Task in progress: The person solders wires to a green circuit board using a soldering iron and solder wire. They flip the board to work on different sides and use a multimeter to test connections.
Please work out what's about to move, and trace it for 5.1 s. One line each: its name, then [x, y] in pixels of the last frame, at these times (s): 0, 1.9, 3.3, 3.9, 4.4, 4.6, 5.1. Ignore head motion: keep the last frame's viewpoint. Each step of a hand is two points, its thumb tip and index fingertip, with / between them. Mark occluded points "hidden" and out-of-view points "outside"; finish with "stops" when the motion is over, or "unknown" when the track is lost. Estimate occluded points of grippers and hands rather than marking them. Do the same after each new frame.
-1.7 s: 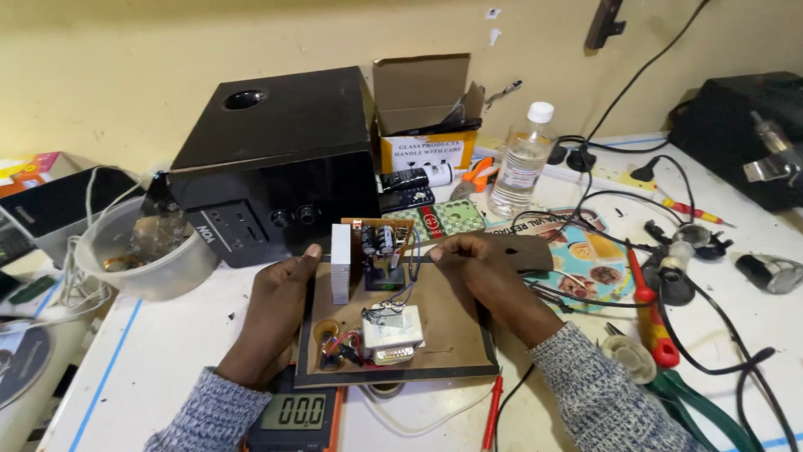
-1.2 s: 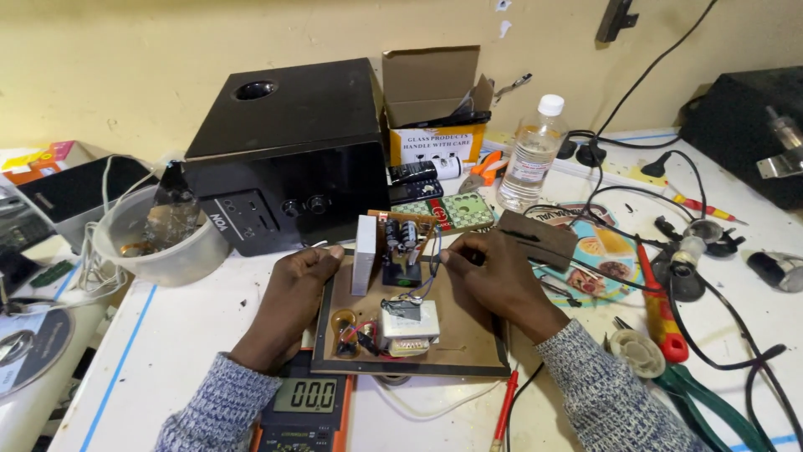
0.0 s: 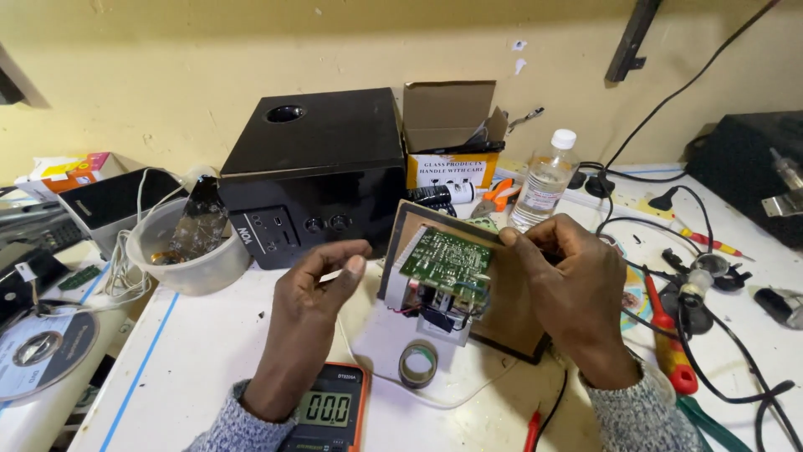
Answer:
green circuit board assembly on brown panel: [462, 279] [441, 274] [460, 285] [460, 281] [458, 278] [465, 275] [457, 272]
left hand: [360, 260]/[370, 246] [423, 316]/[411, 236] [434, 347]/[426, 256] [424, 331]/[425, 260] [423, 349]/[404, 267] [409, 347]/[417, 299] [409, 318]/[418, 284]
right hand: [508, 232]/[524, 253] [708, 272]/[718, 245] [590, 301]/[574, 285] [591, 310]/[578, 282] [582, 294]/[571, 280] [592, 291]/[576, 279] [583, 301]/[567, 279]

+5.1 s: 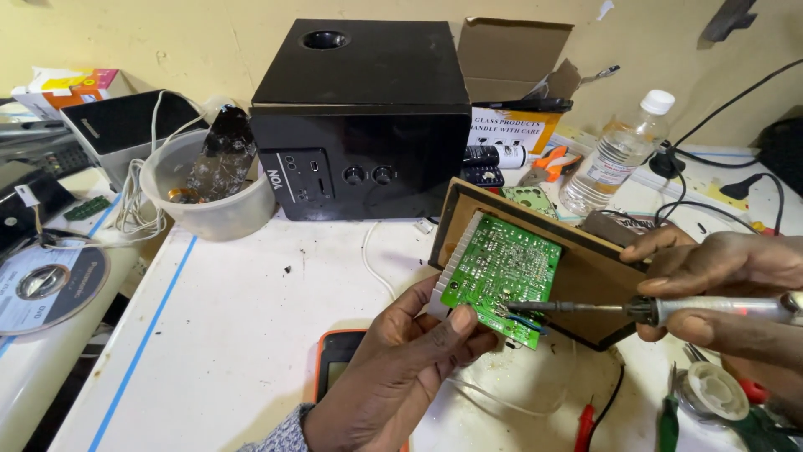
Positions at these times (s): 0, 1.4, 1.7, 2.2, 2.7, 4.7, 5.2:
green circuit board assembly on brown panel: [521, 267] [525, 264] [514, 269] [542, 258] [520, 267] stops
soldering iron: [646, 310] [645, 290] [632, 310] [661, 191] [652, 199] [719, 224] [710, 349]
left hand: [466, 315]/[469, 273] [448, 279]/[462, 275] [450, 250]/[466, 259] [510, 244]/[492, 238] [488, 242]/[469, 262] [477, 232]/[472, 259] [475, 233]/[465, 263]
right hand: [674, 320]/[653, 290] [679, 297]/[655, 269] [665, 318]/[645, 283] [696, 195]/[681, 183] [684, 203]/[666, 187] [747, 317]/[749, 301] [716, 313]/[745, 338]

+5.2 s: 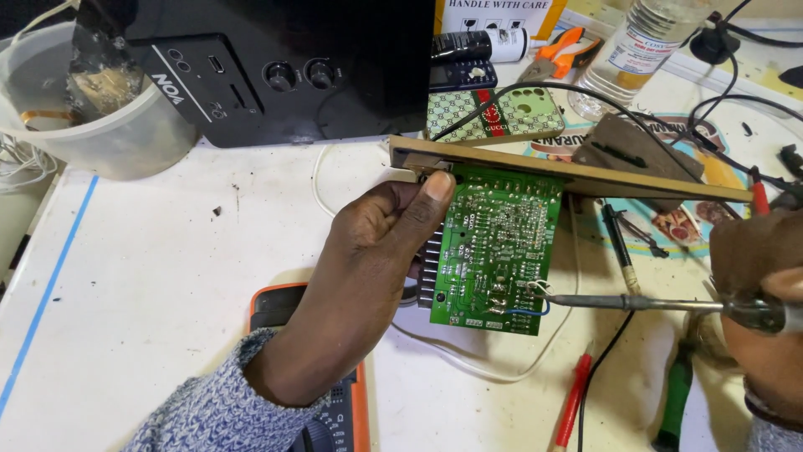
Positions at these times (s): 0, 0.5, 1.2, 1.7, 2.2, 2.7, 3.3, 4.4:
soldering iron: [747, 309] outside [627, 312] [639, 295] [650, 253] [672, 249] [687, 252] [685, 269]
left hand: [441, 178]/[427, 222] [441, 184]/[425, 232] [443, 186]/[439, 227] [445, 187]/[419, 238] [441, 183]/[429, 236] [445, 187]/[436, 233] [449, 188]/[437, 234] [455, 196]/[470, 207]
right hand: [767, 267]/[795, 294] [674, 425]/[686, 430] [520, 341]/[581, 348] [562, 342]/[599, 336] [563, 319]/[616, 303] [571, 301]/[624, 303] [579, 293]/[631, 306] [578, 303]/[626, 317]

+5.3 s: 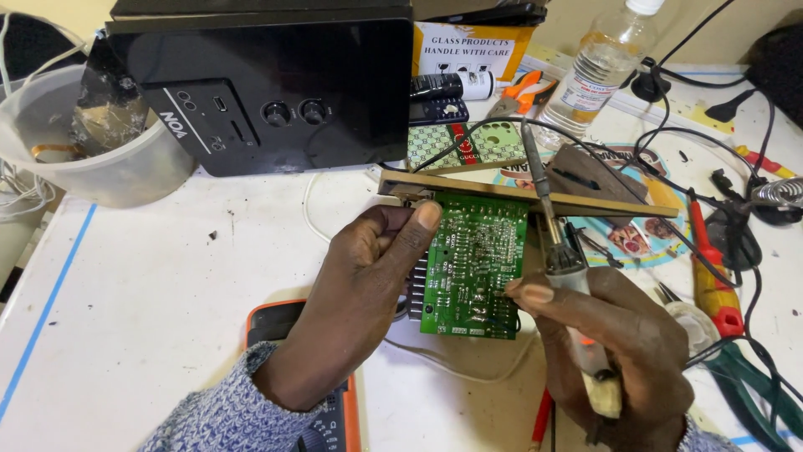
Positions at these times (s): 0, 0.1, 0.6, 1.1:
soldering iron: [563, 261] [561, 246] [700, 217] [616, 266]
left hand: [431, 209]/[443, 221] [432, 209]/[443, 223] [434, 209]/[443, 233] [437, 209]/[434, 239]
right hand: [530, 299]/[544, 292] [529, 292]/[542, 281] [599, 265]/[655, 255] [541, 312]/[586, 300]

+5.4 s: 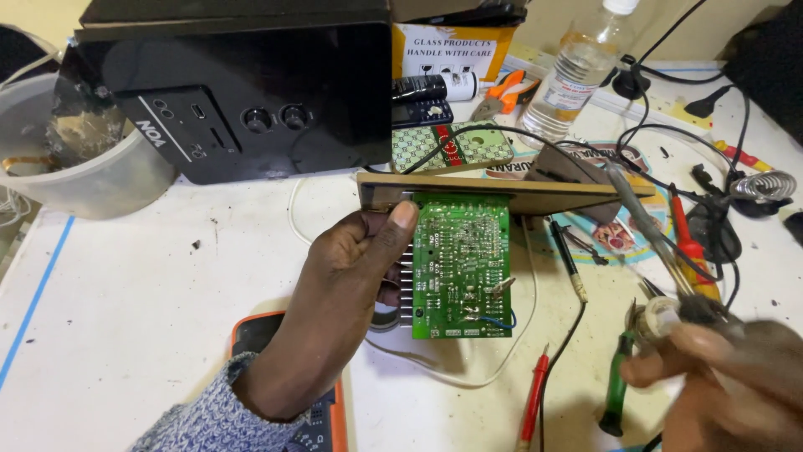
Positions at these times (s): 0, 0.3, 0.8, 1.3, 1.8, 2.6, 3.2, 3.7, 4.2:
soldering iron: [700, 311] [508, 242] [555, 206] [548, 211] [546, 213] stops
left hand: [407, 211]/[419, 233] [399, 209]/[396, 257] [403, 206]/[402, 251] [400, 204]/[413, 246] [400, 209]/[416, 236] [406, 211]/[416, 231] [411, 209]/[420, 229] stops
right hand: [654, 349]/[677, 302] [502, 292]/[502, 262] [533, 266]/[548, 219] [521, 279]/[548, 223] [523, 280]/[545, 228] [524, 277]/[546, 226] stops

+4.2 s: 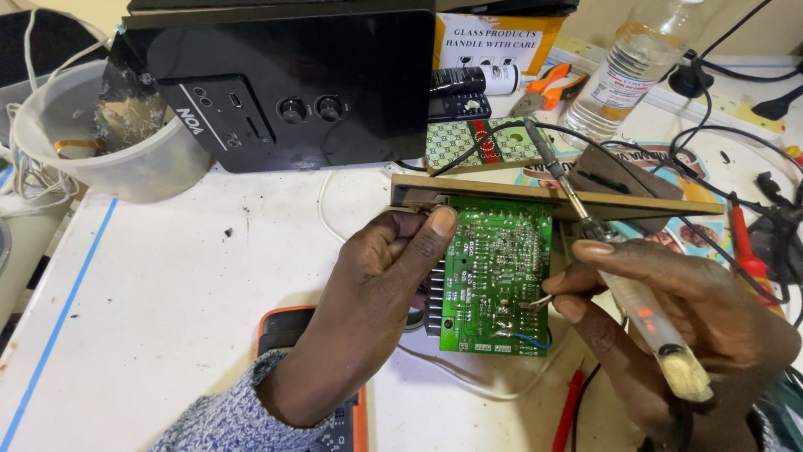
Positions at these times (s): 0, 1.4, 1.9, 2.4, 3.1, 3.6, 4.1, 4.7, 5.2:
soldering iron: [593, 234] [635, 211] [618, 222] [618, 228] [629, 275] [590, 300] [577, 319] [606, 282] [612, 326]
left hand: [445, 216]/[455, 233] [443, 213]/[447, 244] [441, 212]/[441, 247] [443, 213]/[449, 239] [448, 211]/[449, 245] [448, 214]/[445, 247] [445, 213]/[434, 252] [448, 216]/[455, 235] [452, 217]/[459, 227]
right hand: [568, 295]/[588, 243] [570, 314]/[634, 236] [553, 316]/[601, 238] [548, 319]/[602, 241] [562, 343]/[612, 300] [551, 350]/[584, 320] [617, 371]/[554, 340] [574, 358]/[590, 303] [560, 392]/[578, 336]

